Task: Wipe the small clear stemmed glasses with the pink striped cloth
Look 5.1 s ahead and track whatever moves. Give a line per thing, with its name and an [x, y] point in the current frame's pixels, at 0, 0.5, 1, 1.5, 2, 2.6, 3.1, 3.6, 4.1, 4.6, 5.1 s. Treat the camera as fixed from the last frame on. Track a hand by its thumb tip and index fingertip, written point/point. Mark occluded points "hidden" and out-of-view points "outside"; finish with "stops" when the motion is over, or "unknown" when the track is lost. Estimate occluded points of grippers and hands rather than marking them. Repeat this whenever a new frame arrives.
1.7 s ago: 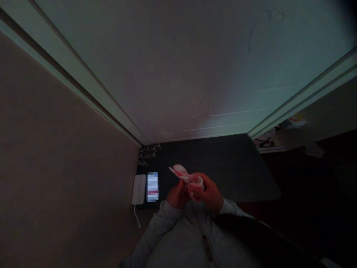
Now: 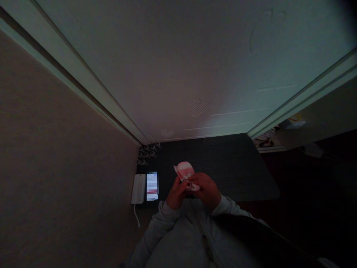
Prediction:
pink striped cloth: [185, 172] [185, 176] [187, 179] [192, 184] [193, 190] [195, 188] [195, 184] [195, 184] [196, 185] [193, 181] [190, 179]
small clear stemmed glass: hidden hidden [181, 184] [184, 185] [182, 181] [185, 185] [187, 188] [188, 186] [191, 185] [186, 186] [182, 184]
left hand: [187, 181]/[188, 174] [186, 183]/[187, 177] [184, 182]/[174, 168] [190, 187]/[186, 178] [184, 186]/[181, 176] [191, 188]/[187, 179] [194, 190]/[193, 181] [193, 190]/[192, 179] [193, 189]/[194, 180] [189, 187]/[190, 182] [188, 185]/[187, 181]
right hand: [191, 187]/[188, 186] [185, 195]/[182, 189] [189, 189]/[187, 186] [190, 187]/[185, 184] [189, 184]/[186, 183] [191, 179]/[191, 179] [194, 174]/[183, 176] [193, 181]/[188, 180] [191, 181]/[191, 181] [192, 180]/[193, 177] [189, 185]/[191, 176]

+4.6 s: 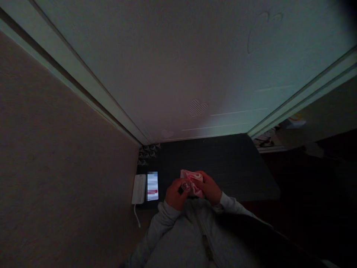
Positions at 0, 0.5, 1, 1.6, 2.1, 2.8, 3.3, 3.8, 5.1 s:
small clear stemmed glass: [186, 186] [182, 184] [182, 183] [180, 183] [182, 185] [186, 189] [182, 188] [189, 193] [190, 194]
left hand: [189, 187]/[190, 182] [188, 185]/[187, 181] [189, 184]/[188, 183] [186, 184]/[185, 181] [187, 186]/[187, 183] [193, 190]/[192, 186] [189, 187]/[186, 184] [195, 194]/[194, 189] [195, 195]/[196, 189]
right hand: [192, 180]/[193, 177] [189, 185]/[191, 176] [190, 187]/[186, 180] [189, 186]/[184, 178] [190, 182]/[187, 176] unknown

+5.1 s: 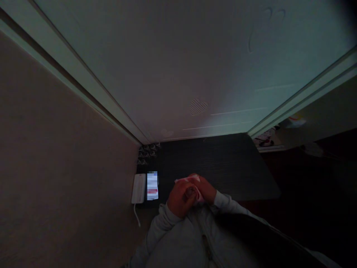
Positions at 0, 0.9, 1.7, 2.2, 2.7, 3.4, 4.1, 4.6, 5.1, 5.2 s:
pink striped cloth: [196, 184] [197, 184] [198, 181] [195, 184] [194, 183] [189, 183] [194, 192] [193, 186] stops
small clear stemmed glass: [190, 194] [190, 194] [189, 189] [185, 184] [183, 182] [182, 185] [183, 184] [189, 175] stops
left hand: [195, 195]/[196, 188] [195, 195]/[198, 187] [195, 191]/[194, 183] [191, 186]/[187, 180] [190, 184]/[186, 179] [191, 185]/[183, 184] [189, 187]/[187, 180] [162, 179]/[161, 179] [167, 179]/[167, 177] [173, 179]/[172, 175]
right hand: [189, 178]/[189, 181] [191, 179]/[190, 182] [193, 175]/[191, 177] [191, 178]/[189, 177] [192, 178]/[191, 176] [188, 189]/[185, 186] [189, 190]/[186, 185] [193, 182]/[191, 179] stops

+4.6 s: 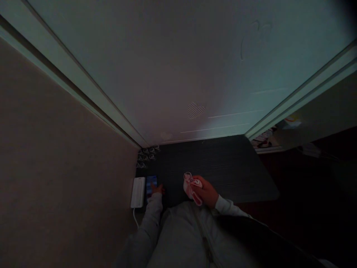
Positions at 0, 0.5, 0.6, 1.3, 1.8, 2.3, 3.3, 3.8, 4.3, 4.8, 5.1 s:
pink striped cloth: [192, 188] [192, 189] [192, 189] [193, 195] [194, 193] [196, 189] [197, 191] [193, 183] [193, 187] [193, 183] [193, 180]
small clear stemmed glass: [188, 177] [188, 178] [187, 178] [183, 186] [181, 184] [185, 188] [187, 191] [182, 186] [182, 186] [183, 186] [186, 187]
left hand: [162, 182]/[161, 182] [167, 182]/[167, 180] [173, 182]/[172, 178] [188, 187]/[185, 183] [188, 182]/[185, 181] [193, 191]/[191, 183] [194, 193]/[192, 185] [188, 185]/[184, 183] [190, 186]/[184, 184] [191, 187]/[185, 183] [193, 190]/[189, 184]
right hand: [192, 185]/[191, 181] [191, 185]/[190, 181] [191, 186]/[190, 182] [189, 190]/[188, 191] [192, 186]/[190, 187] [194, 181]/[192, 181] [192, 182]/[190, 183] [191, 184]/[191, 176] [192, 186]/[190, 182] [192, 183]/[192, 176] [192, 182]/[194, 174]

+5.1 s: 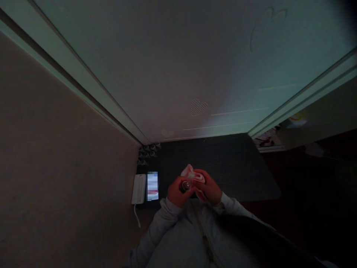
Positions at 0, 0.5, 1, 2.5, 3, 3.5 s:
small clear stemmed glass: [186, 185] [183, 185] [187, 186] [186, 190] [189, 192] [181, 182]
left hand: [194, 188]/[190, 182] [191, 186]/[187, 182] [194, 188]/[191, 183] [194, 190]/[192, 181] [195, 192]/[196, 184] [190, 185]/[184, 178]
right hand: [193, 181]/[195, 173] [193, 181]/[195, 174] [193, 180]/[195, 173] [193, 175]/[184, 177] [193, 177]/[189, 182] [201, 168]/[191, 173]

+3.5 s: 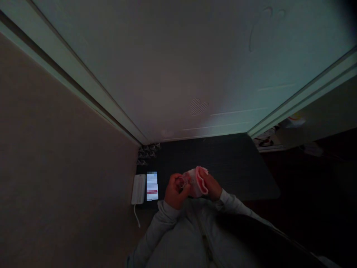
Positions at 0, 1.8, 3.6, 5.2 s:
pink striped cloth: [196, 182] [190, 176] [197, 177] [195, 186]
small clear stemmed glass: [181, 182] [184, 188] [185, 184] [185, 190]
left hand: [189, 185]/[183, 178] [191, 187]/[190, 172] [191, 187]/[189, 180] [188, 192]/[190, 184]
right hand: [200, 168]/[190, 173] [191, 181]/[188, 175] [195, 180]/[197, 176] [193, 175]/[192, 184]

